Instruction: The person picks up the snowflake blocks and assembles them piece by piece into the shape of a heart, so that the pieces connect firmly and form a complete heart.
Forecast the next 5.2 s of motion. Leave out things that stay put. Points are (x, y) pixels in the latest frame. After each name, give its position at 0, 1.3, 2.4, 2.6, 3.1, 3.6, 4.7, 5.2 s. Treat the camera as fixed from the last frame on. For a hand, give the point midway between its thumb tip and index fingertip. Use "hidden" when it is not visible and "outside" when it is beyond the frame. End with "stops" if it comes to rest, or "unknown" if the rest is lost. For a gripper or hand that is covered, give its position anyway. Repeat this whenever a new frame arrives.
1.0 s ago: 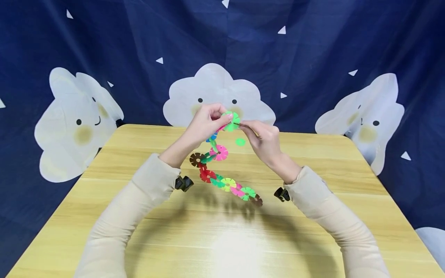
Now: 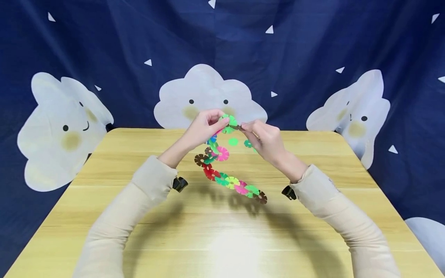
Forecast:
multicolored snowflake block chain: (218, 159) (209, 158) (207, 160) (206, 159) (210, 158) (212, 158) (209, 158) (202, 158)
brown snowflake block: (237, 127) (224, 132) (220, 132) (218, 131) (222, 131) (222, 129) (214, 126) (210, 126)
light green snowflake block: hidden (258, 148) (252, 143) (248, 136) (240, 129) (235, 129) (227, 124) (223, 123)
left hand: (228, 123) (227, 134) (224, 136) (221, 135) (225, 132) (228, 132) (219, 123) (221, 126)
right hand: (241, 129) (254, 147) (252, 142) (248, 132) (240, 126) (236, 129) (228, 123) (226, 123)

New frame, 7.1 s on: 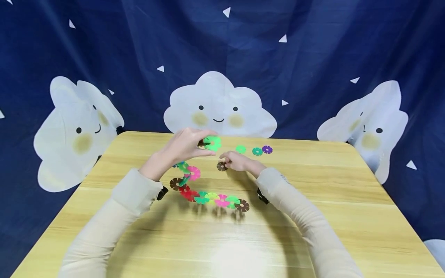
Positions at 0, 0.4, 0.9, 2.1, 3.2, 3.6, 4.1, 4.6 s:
multicolored snowflake block chain: (191, 178) (192, 180) (193, 180) (206, 184) (211, 176) (212, 180) (214, 180) (206, 180)
brown snowflake block: (202, 143) (203, 145) (203, 143) (216, 143) (213, 140) hidden hidden hidden
light green snowflake block: (213, 144) (214, 146) (213, 143) (228, 143) (226, 139) (229, 142) (226, 142) (217, 143)
brown snowflake block: (222, 166) (226, 169) (235, 141) (239, 142) (237, 140) (241, 143) (239, 144) (229, 145)
left hand: (215, 145) (216, 148) (216, 146) (231, 144) (231, 139) (241, 140) (241, 148) (231, 148)
right hand: (220, 163) (224, 170) (235, 138) (242, 143) (242, 140) (243, 143) (242, 143) (256, 152)

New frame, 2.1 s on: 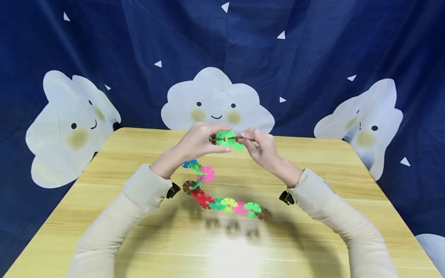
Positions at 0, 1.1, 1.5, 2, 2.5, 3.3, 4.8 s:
multicolored snowflake block chain: (204, 179) (209, 171) (209, 175) (212, 176) (203, 176) (205, 173) (209, 170)
light green snowflake block: (226, 139) (224, 135) (227, 138) (224, 138) (215, 139) stops
brown snowflake block: (237, 137) (235, 135) (239, 139) (237, 139) (227, 141) stops
teal snowflake block: hidden hidden hidden hidden (254, 149) (254, 159) (241, 137)
left hand: (229, 140) (230, 134) (239, 136) (239, 144) (229, 144) (228, 145) (231, 141)
right hand: (240, 139) (240, 136) (241, 138) (240, 139) (253, 149) (252, 162) (239, 133)

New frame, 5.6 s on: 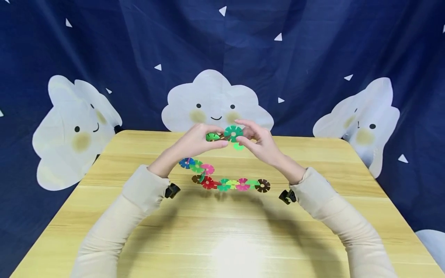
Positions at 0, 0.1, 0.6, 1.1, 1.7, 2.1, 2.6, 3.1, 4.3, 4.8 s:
multicolored snowflake block chain: (207, 173) (208, 172) (219, 174) (204, 174) (200, 177) (201, 177) (201, 178) (199, 179) (198, 177) (194, 178)
brown snowflake block: (223, 137) (223, 137) (226, 138) (214, 131) (215, 135) (216, 135) (218, 139) (221, 140) hidden hidden
teal snowflake block: (234, 134) (234, 134) (233, 132) (225, 128) (225, 133) (226, 133) (228, 135) (230, 138) (231, 138) (227, 139)
purple snowflake block: hidden hidden hidden (264, 146) (262, 159) (256, 137) (247, 129) (243, 134) (239, 135) (234, 136)
left hand: (226, 139) (226, 139) (233, 128) (226, 125) (225, 130) (227, 130) (231, 136) stops
right hand: (234, 130) (235, 131) (238, 130) (263, 140) (263, 158) (257, 137) (250, 127) (245, 132) (240, 136) (236, 136)

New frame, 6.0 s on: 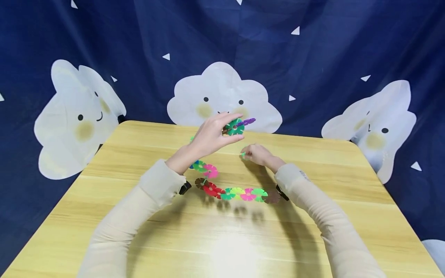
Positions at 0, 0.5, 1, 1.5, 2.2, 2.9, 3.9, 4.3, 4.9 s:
multicolored snowflake block chain: (209, 175) (210, 173) (215, 171) (214, 173) (218, 178) (220, 177) (227, 173) (225, 177) (220, 164)
teal snowflake block: (235, 127) (228, 122) (221, 116) (222, 121) (238, 134) (232, 136) (236, 133) (236, 132) (239, 131)
purple snowflake block: (245, 122) (238, 116) (229, 106) (229, 111) (246, 126) (241, 136) (248, 131) stops
light green snowflake block: (243, 155) (247, 157) (250, 157) (264, 126) (265, 117) (257, 125) (259, 122) (258, 123) (265, 125)
left hand: (243, 126) (236, 119) (227, 111) (228, 117) (246, 132) (249, 137) (252, 130) (252, 128) (251, 118)
right hand: (241, 156) (245, 159) (247, 160) (258, 123) (259, 111) (250, 120) (252, 121) (253, 122) (250, 130)

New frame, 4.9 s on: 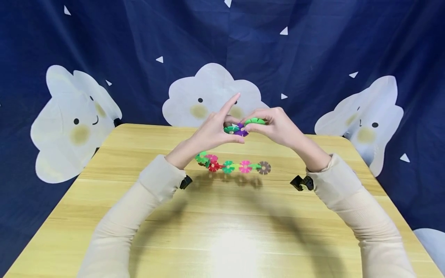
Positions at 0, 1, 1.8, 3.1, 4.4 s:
multicolored snowflake block chain: (213, 161) (213, 101) (222, 57) (233, 59) (233, 62)
brown snowflake block: hidden (227, 81) (270, 58) (268, 78) (268, 82)
light green snowflake block: hidden (240, 84) (271, 74) (262, 92) (260, 96)
brown snowflake block: hidden (252, 90) (272, 88) (255, 106) (255, 109)
teal snowflake block: (232, 129) (265, 93) (272, 100) (250, 118) (248, 119)
purple snowflake block: (241, 130) (275, 101) (272, 112) (244, 131) (243, 132)
light green snowflake block: (255, 121) (289, 101) (269, 119) (238, 139) (236, 140)
left hand: (242, 116) (202, 117) (230, 119) (229, 117) (233, 126)
right hand: (242, 127) (278, 96) (274, 105) (241, 133) (238, 139)

